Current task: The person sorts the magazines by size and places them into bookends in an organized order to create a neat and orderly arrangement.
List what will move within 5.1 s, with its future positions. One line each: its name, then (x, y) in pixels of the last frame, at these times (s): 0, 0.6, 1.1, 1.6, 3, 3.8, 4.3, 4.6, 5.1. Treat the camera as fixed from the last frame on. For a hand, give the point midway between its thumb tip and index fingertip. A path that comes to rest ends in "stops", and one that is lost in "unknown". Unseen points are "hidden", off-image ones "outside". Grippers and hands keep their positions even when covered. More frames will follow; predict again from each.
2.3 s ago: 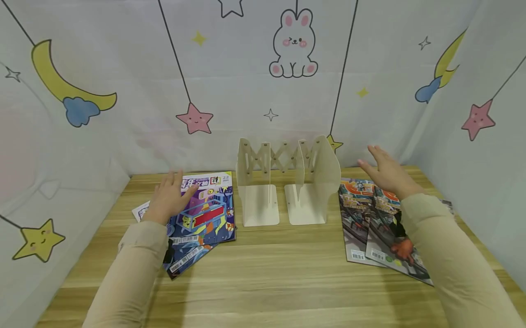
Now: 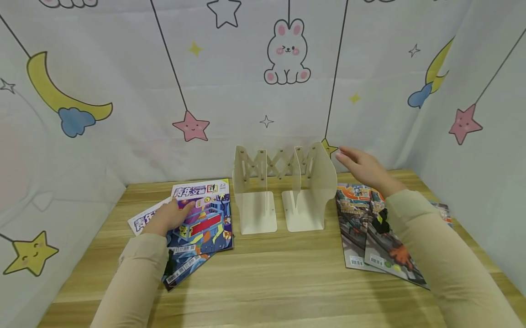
left hand: (182, 202) (182, 206) (182, 207) (174, 201) (166, 209) stops
right hand: (332, 151) (323, 150) (320, 151) (321, 152) (322, 161) stops

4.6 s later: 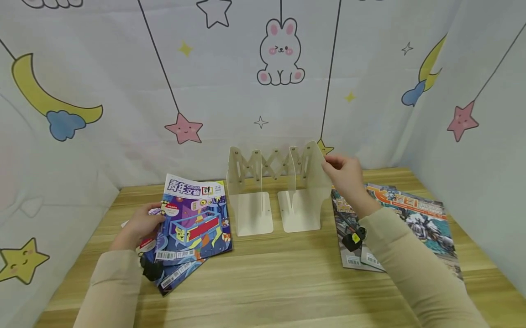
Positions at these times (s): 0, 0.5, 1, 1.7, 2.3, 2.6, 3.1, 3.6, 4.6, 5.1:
purple illustrated magazine: (194, 217) (195, 218) (194, 218) (190, 215) (189, 211) (188, 209) (185, 207) (180, 204) stops
left hand: (162, 210) (161, 211) (161, 214) (159, 211) (155, 211) (155, 212) (154, 212) (151, 213) (151, 217) (153, 222)

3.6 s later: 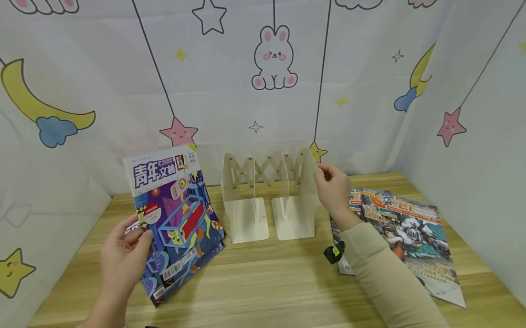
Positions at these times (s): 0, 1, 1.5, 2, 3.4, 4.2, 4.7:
purple illustrated magazine: (173, 210) (174, 206) (174, 206) (174, 205) (174, 204) (189, 206) (197, 204)
left hand: (143, 219) (143, 222) (144, 227) (145, 232) (136, 243) (153, 241) (166, 238)
right hand: (312, 167) (312, 167) (311, 167) (312, 167) (312, 168) (302, 167) (301, 166)

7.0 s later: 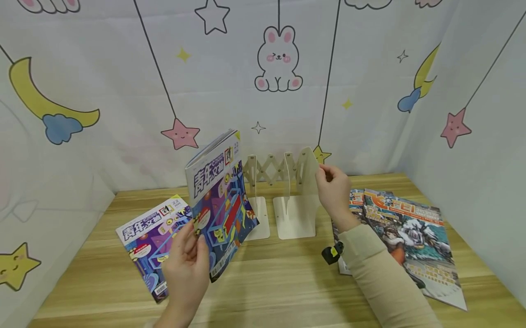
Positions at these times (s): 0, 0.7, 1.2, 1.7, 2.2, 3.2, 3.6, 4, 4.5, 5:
purple illustrated magazine: (221, 201) (226, 201) (225, 202) (228, 202) (227, 204) (223, 198) (227, 194) stops
left hand: (195, 228) (200, 225) (203, 223) (206, 224) (209, 226) (210, 217) (213, 212) (214, 210) (217, 209) (218, 210)

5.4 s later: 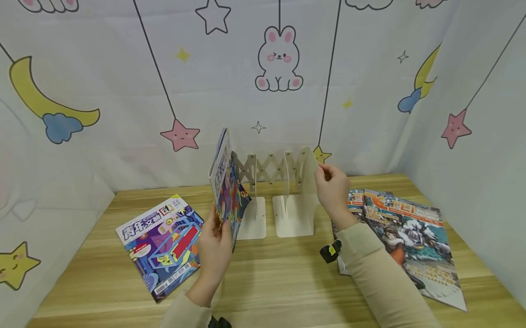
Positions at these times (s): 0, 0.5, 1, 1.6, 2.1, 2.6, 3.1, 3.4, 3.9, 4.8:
left hand: (218, 210) (220, 212) (213, 214) (197, 216) (189, 216) (182, 219) (175, 220) (169, 222) (161, 224) (150, 232)

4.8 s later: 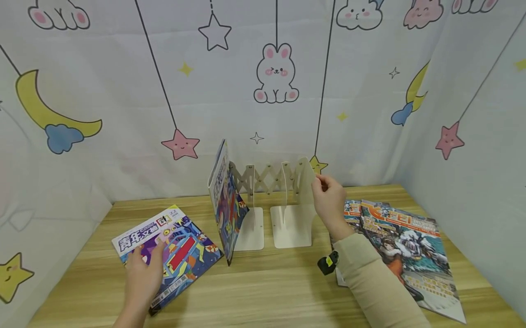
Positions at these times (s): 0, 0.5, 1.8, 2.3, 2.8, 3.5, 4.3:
left hand: (147, 241) (140, 246) (139, 249) (128, 250) (123, 255) (126, 251) (129, 249)

